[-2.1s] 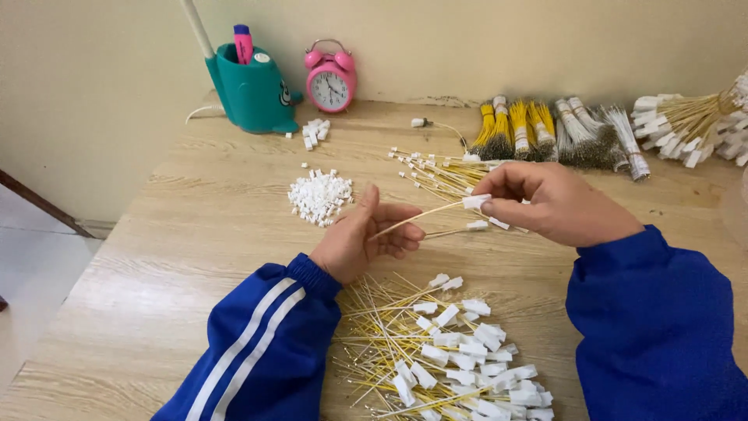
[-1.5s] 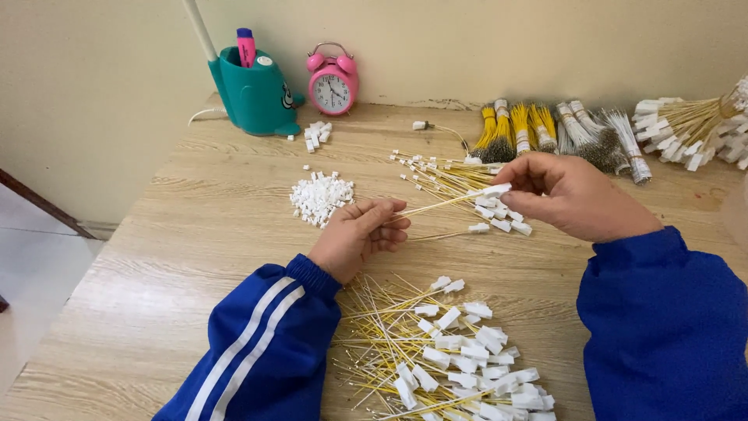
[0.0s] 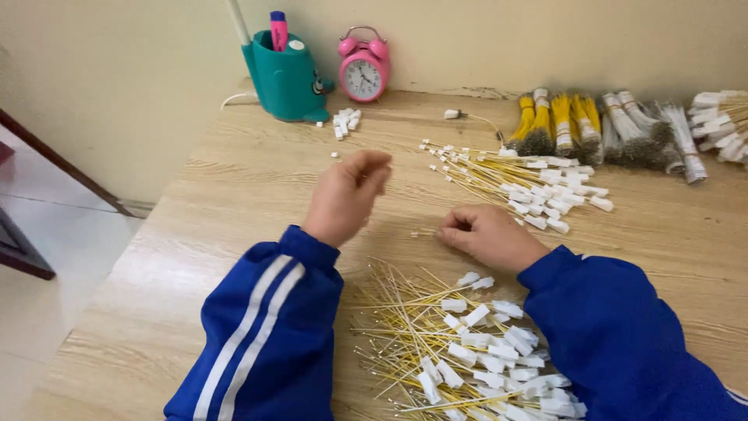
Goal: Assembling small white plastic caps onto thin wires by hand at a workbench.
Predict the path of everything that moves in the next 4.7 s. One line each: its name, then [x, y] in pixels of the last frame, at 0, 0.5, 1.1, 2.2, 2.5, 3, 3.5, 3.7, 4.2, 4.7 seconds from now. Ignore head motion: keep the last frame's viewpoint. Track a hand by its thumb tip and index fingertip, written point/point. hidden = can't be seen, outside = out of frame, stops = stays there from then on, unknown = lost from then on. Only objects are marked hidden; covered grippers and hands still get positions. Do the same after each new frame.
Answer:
yellow and white wire pair with white connector: [439, 233] [463, 208] [451, 216] [456, 209] [456, 209] [475, 213] stops
small white plastic cap: hidden hidden [370, 208] [427, 194] [430, 197] stops
left hand: [385, 174]/[391, 161] [358, 223]/[359, 209] [367, 217]/[365, 213] [422, 195]/[430, 185] [428, 201]/[429, 189] [432, 203]/[429, 194] [432, 204]/[437, 189] [427, 201]/[435, 189] stops
right hand: [440, 236]/[440, 235] [469, 212]/[469, 209] [455, 221]/[452, 222] [459, 214]/[457, 212] [459, 212]/[459, 210] [459, 208]/[460, 209] stops

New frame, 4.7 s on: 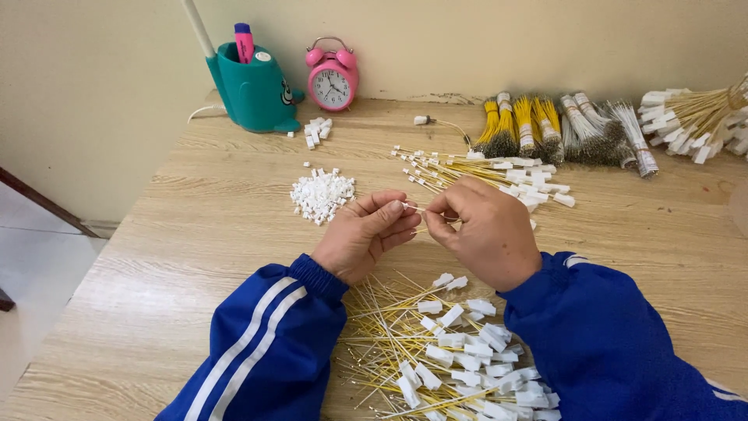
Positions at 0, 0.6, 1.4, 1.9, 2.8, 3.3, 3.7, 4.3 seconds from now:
yellow and white wire pair with white connector: [444, 216] [444, 219] [420, 221] [442, 212] stops
right hand: [432, 210]/[432, 216] [426, 212]/[428, 220] [408, 237]/[407, 239] [425, 208]/[428, 218] stops

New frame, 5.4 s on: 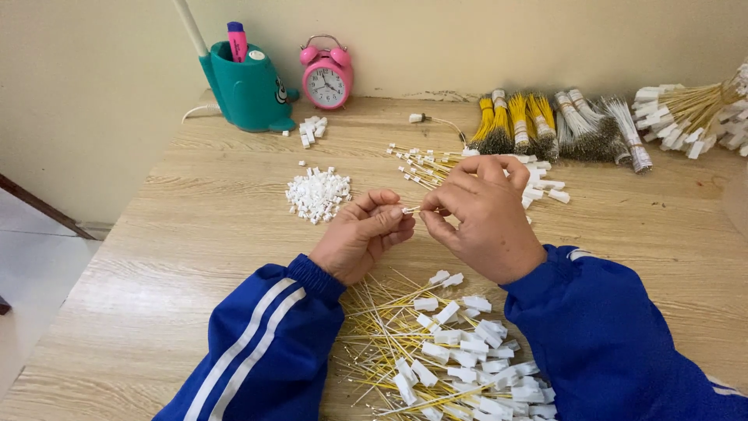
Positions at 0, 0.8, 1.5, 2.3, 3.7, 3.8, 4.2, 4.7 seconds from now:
yellow and white wire pair with white connector: [439, 210] [439, 212] [425, 210] [425, 219] stops
yellow and white wire pair with white connector: [414, 294] [414, 294] [414, 294] [415, 294] [445, 199] [448, 203] [443, 214] [422, 218]
small white plastic cap: [407, 210] [409, 211] [387, 196] hidden hidden hidden hidden hidden
left hand: [400, 211]/[396, 198] [402, 211]/[398, 198] [386, 203]/[380, 189] [413, 223]/[415, 207] [393, 208]/[405, 213] [394, 207]/[401, 215] [398, 207]/[401, 215] [408, 216]/[410, 220]
right hand: [426, 206]/[430, 212] [424, 204]/[426, 213] [439, 211]/[434, 203] [450, 290]/[446, 275] [506, 194]/[497, 192] [504, 199]/[496, 195] [476, 212]/[468, 201] [421, 218]/[418, 220]

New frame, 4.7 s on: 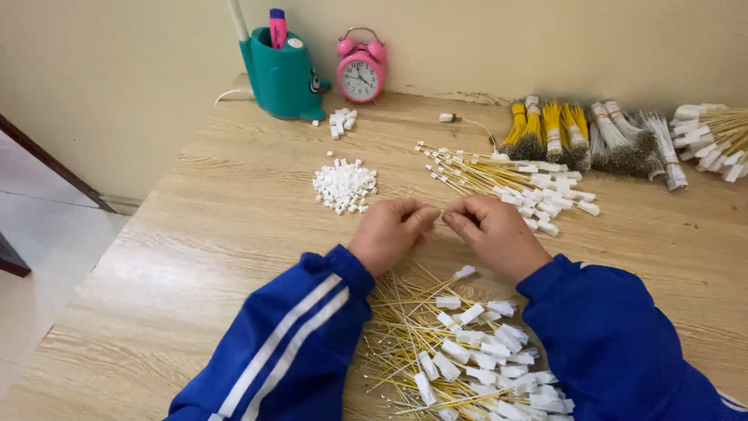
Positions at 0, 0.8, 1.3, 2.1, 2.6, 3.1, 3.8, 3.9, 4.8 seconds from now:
yellow and white wire pair with white connector: [451, 216] [454, 213] [455, 210] [479, 214] [479, 213] [480, 213] [479, 213] [479, 214] [470, 212]
left hand: [434, 213]/[436, 219] [362, 221]/[368, 216] [417, 206]/[419, 197] [426, 199]/[435, 192] [426, 200]/[434, 193] [428, 201]/[435, 193] [435, 206]/[442, 196] [437, 208]/[444, 199] [429, 203]/[435, 194]
right hand: [448, 216]/[444, 218] [463, 212]/[458, 216] [459, 213]/[456, 211] [459, 210]/[458, 208] [462, 208]/[462, 209] [464, 208]/[464, 209] [462, 206]/[462, 210] [458, 209]/[460, 212] [455, 212]/[453, 214]

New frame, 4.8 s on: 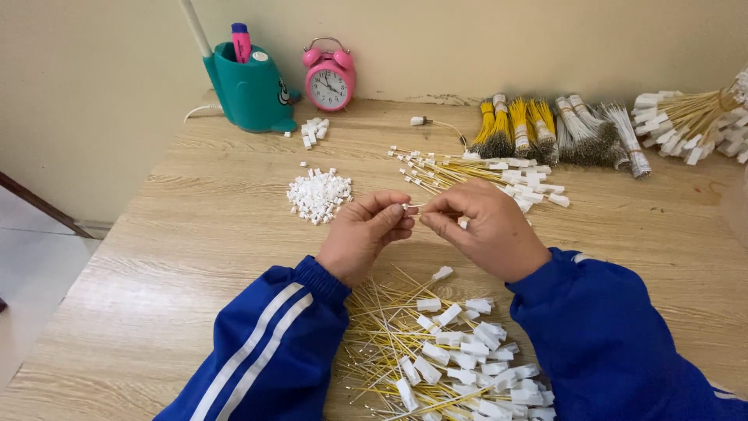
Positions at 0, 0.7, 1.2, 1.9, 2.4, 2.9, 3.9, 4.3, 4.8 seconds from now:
yellow and white wire pair with white connector: [439, 214] [442, 212] [443, 214] [443, 216] [453, 197] [446, 211] stops
yellow and white wire pair with white connector: [409, 295] [409, 295] [409, 295] [409, 295] [409, 295] [412, 293] [457, 198] stops
small white plastic cap: [406, 207] [408, 209] [409, 209] [410, 210] [410, 182] [403, 190] stops
left hand: [401, 207]/[407, 198] [404, 210]/[410, 201] [406, 209]/[410, 200] [408, 211]/[413, 200] [379, 201]/[378, 179] [421, 243]/[425, 225] [380, 198]/[403, 199] [387, 202]/[399, 203] [387, 206]/[394, 197]
right hand: [425, 215]/[423, 218] [430, 211]/[431, 216] [430, 209]/[432, 218] [427, 211]/[425, 214] [467, 204]/[455, 192] [440, 283]/[439, 272] [505, 199]/[503, 192] [500, 200]/[496, 190] [497, 206]/[493, 198]

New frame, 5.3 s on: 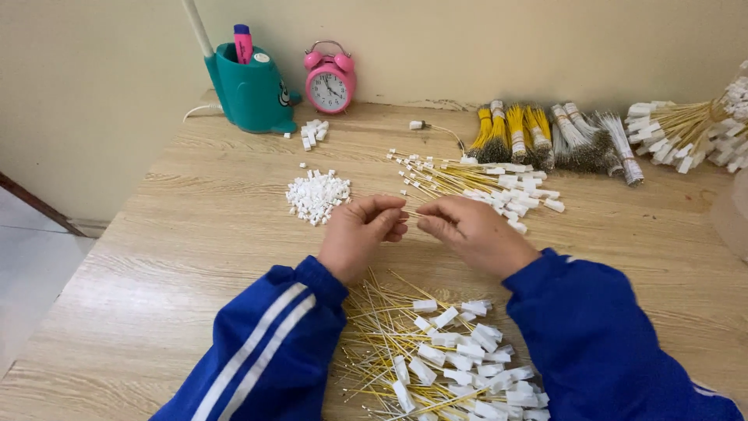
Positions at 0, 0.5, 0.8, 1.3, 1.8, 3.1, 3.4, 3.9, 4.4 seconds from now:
yellow and white wire pair with white connector: [430, 218] [431, 215] [429, 216] [426, 215] [417, 226] [439, 220] [438, 221] stops
small white plastic cap: hidden hidden hidden hidden [393, 199] [407, 210] stops
left hand: [400, 213]/[404, 201] [349, 184]/[353, 171] [339, 213]/[343, 205] [366, 206]/[363, 202] [390, 196]/[400, 191] [399, 200]/[409, 204] stops
right hand: [418, 217]/[416, 215] [432, 214]/[433, 217] [434, 214]/[433, 218] [429, 213]/[427, 218] [418, 227]/[415, 221] [429, 212]/[428, 219] [430, 214]/[430, 222] [430, 218]/[432, 226] [435, 215]/[435, 226]

